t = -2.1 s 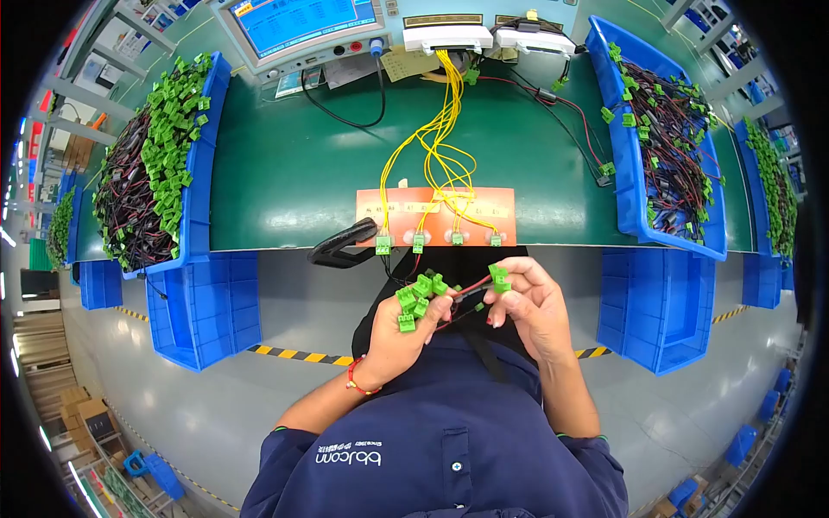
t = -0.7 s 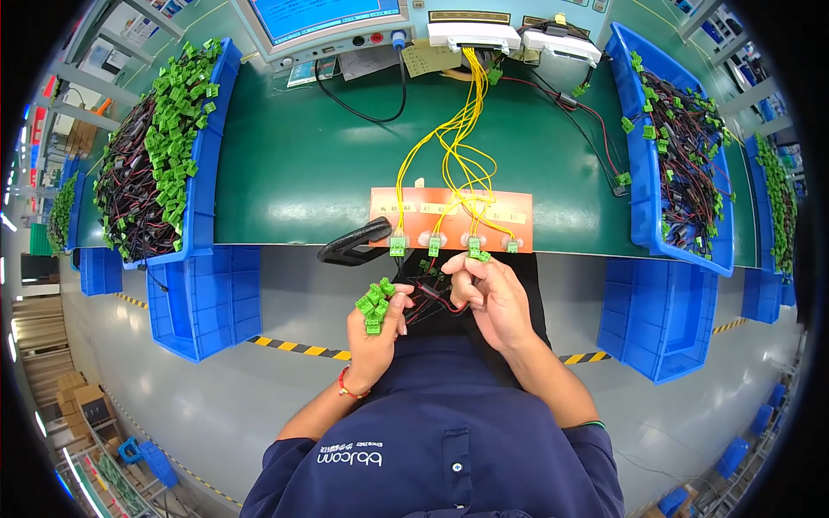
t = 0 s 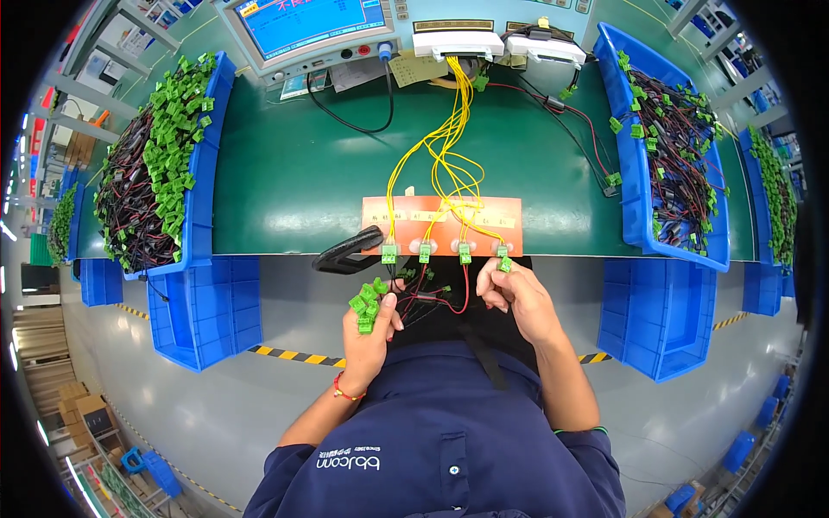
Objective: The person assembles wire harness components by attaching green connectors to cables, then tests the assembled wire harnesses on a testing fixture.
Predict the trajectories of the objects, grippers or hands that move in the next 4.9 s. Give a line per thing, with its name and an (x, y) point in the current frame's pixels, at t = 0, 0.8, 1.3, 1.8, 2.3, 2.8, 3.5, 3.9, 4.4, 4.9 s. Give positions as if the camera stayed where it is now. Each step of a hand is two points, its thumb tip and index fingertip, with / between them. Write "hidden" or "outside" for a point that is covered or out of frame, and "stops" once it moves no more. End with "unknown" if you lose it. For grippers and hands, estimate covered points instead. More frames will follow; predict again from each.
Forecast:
bunch of wire harnesses with green connectors: (369, 304) (381, 315) stops
red-black wire harness with green connectors: (431, 297) (432, 292) (433, 291) (433, 286) (431, 290) (431, 292) (435, 294) (434, 290) (434, 284) (431, 279)
left hand: (389, 296)/(398, 287) (405, 311)/(413, 314) stops
right hand: (498, 271)/(485, 290) (496, 271)/(493, 294) (498, 269)/(482, 286) (499, 272)/(481, 277) (499, 274)/(477, 274) (496, 273)/(478, 276) (504, 277)/(480, 284) (503, 275)/(478, 283) (501, 269)/(477, 272) (455, 270)/(446, 271)

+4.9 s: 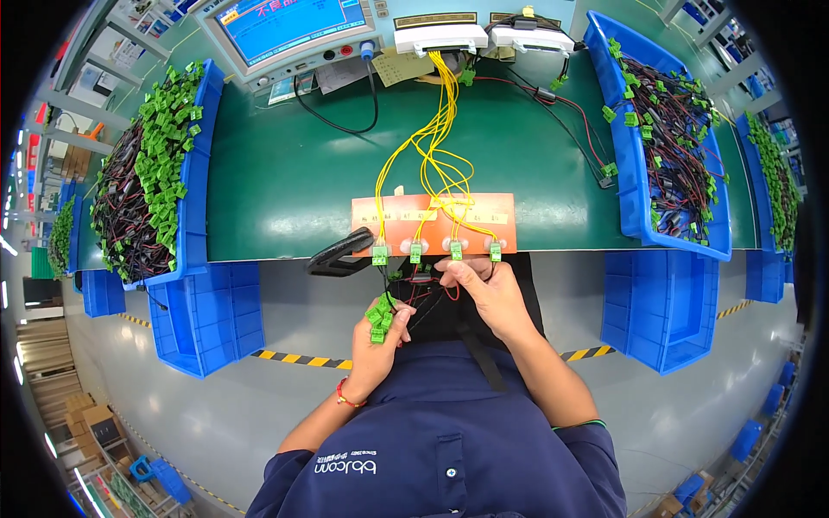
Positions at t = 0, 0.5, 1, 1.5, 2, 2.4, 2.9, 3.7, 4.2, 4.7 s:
bunch of wire harnesses with green connectors: (381, 317) (387, 317) (381, 312) (362, 285) (363, 283) (378, 293) (75, 376) (154, 104) hidden hidden
red-black wire harness with green connectors: (425, 278) (427, 284) (424, 286) (421, 287) (424, 297) (430, 334) (115, 347) hidden hidden hidden
left hand: (405, 312)/(410, 314) (411, 321)/(427, 324) (404, 311)/(415, 311) (376, 276)/(390, 265) (389, 272)/(412, 270) (408, 293)/(423, 305) (59, 382)/(70, 357) (152, 91)/(150, 95) (119, 214)/(115, 197) (179, 284)/(175, 266)
right hand: (449, 269)/(440, 270) (455, 353)/(442, 319) (516, 363)/(493, 361) (565, 335)/(536, 335) (482, 301)/(470, 276) (469, 295)/(456, 317) (434, 342)/(422, 332) (558, 299)/(548, 284) (680, 102)/(676, 96) (662, 112)/(663, 98)

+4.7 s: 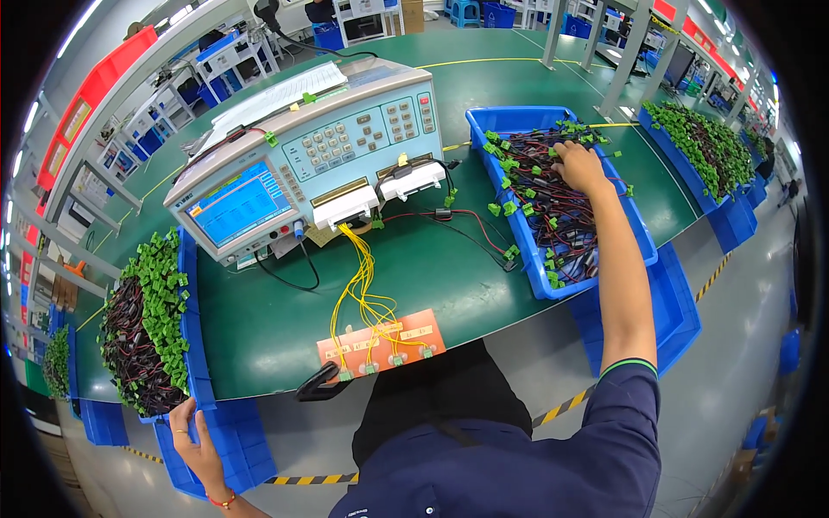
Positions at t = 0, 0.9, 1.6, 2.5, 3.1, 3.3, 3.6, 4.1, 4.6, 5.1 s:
red-black wire harness with green connectors: hidden hidden (586, 151) (681, 218) (690, 287) (717, 322) (632, 361) (453, 398) (451, 424) (394, 422)
left hand: (198, 415)/(192, 401) (220, 422)/(222, 412) (249, 411)/(247, 399) (298, 416)/(303, 406) (366, 414)/(370, 405) (381, 418)/(386, 409) (408, 417)/(414, 406) (453, 423)/(458, 402) (388, 434)/(415, 463) (352, 422)/(364, 405)
right hand: (558, 167)/(556, 153) (542, 185)/(553, 185) (592, 132)/(594, 137) (738, 178)/(717, 154) (728, 248)/(715, 232) (768, 319)/(761, 290) (669, 367)/(655, 347) (484, 382)/(466, 391) (477, 406)/(469, 408) (430, 411)/(420, 421)

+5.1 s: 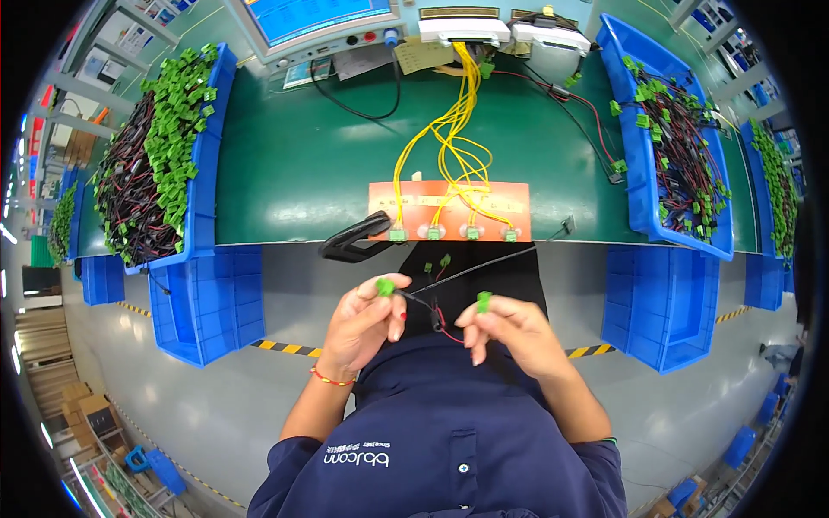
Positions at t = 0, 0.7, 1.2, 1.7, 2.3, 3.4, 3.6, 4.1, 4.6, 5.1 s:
red-black wire harness with green connectors: (438, 313) (418, 289) (425, 267) (453, 305) (452, 302) (487, 302) (501, 293) (469, 290) (480, 276) (462, 277)
left hand: (385, 300)/(405, 282) (402, 256)/(416, 258) (413, 269)/(400, 252) (446, 305)/(458, 312) (448, 311)/(448, 285) (482, 288)/(485, 263) (499, 298)/(511, 266) (487, 304)/(490, 285) (438, 276)/(435, 264) (440, 277)/(447, 266)
right hand: (487, 313)/(468, 321) (439, 257)/(423, 279) (456, 255)/(437, 262) (499, 270)/(477, 273) (494, 299)/(478, 288) (509, 336)/(489, 317) (525, 301)/(514, 280) (497, 307)/(489, 288) (528, 288)/(511, 262) (499, 308)/(485, 291)

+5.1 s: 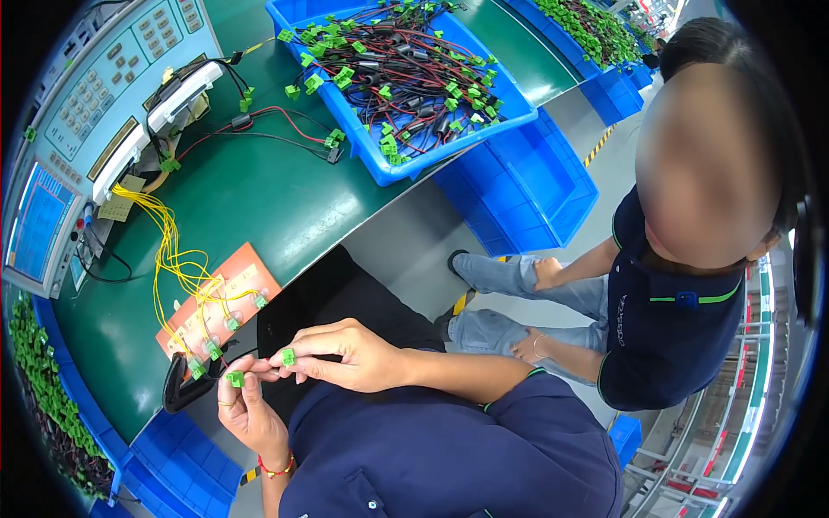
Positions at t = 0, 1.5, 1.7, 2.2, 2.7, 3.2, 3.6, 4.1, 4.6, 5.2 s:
red-black wire harness with green connectors: (256, 364) (256, 363) (257, 368) (263, 365) (260, 372) (265, 365) (269, 365) (296, 386) (276, 391) (267, 371)
left hand: (245, 375)/(247, 358) (260, 370)/(264, 361) (258, 375)/(262, 365) (269, 376)/(271, 366) (308, 363)/(286, 334) (244, 393)/(230, 385) (259, 368)/(260, 357) (258, 374)/(281, 374) (263, 375)/(273, 366) (310, 377)/(305, 355)
right hand: (298, 369)/(279, 363) (261, 345)/(277, 347) (253, 343)/(267, 349) (278, 338)/(273, 329) (292, 318)/(280, 313) (292, 306)/(293, 310) (284, 298)/(285, 308) (314, 402)/(293, 380) (355, 386)/(335, 390) (325, 372)/(314, 374)

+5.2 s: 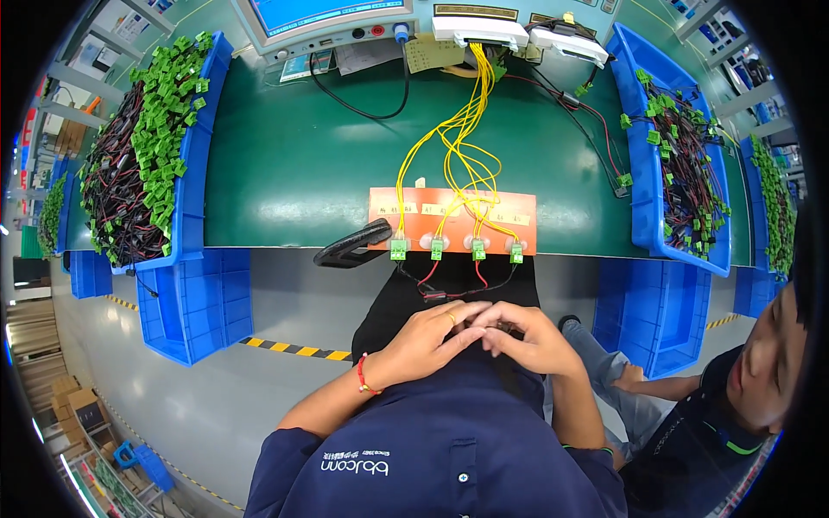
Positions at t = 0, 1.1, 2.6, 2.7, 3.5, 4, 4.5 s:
red-black wire harness with green connectors: (438, 297) (443, 309) (131, 117) (138, 121) hidden hidden hidden
left hand: (476, 330)/(485, 310) (409, 265)/(439, 269) (133, 106)/(133, 102) (145, 112)/(145, 105) (122, 128)/(119, 113) (285, 147)/(267, 113) (291, 104)/(273, 85)
right hand: (489, 336)/(478, 330) (506, 321)/(498, 304) (718, 140)/(737, 97) (711, 134)/(737, 100) (600, 206)/(631, 172) (593, 185)/(632, 138) unknown

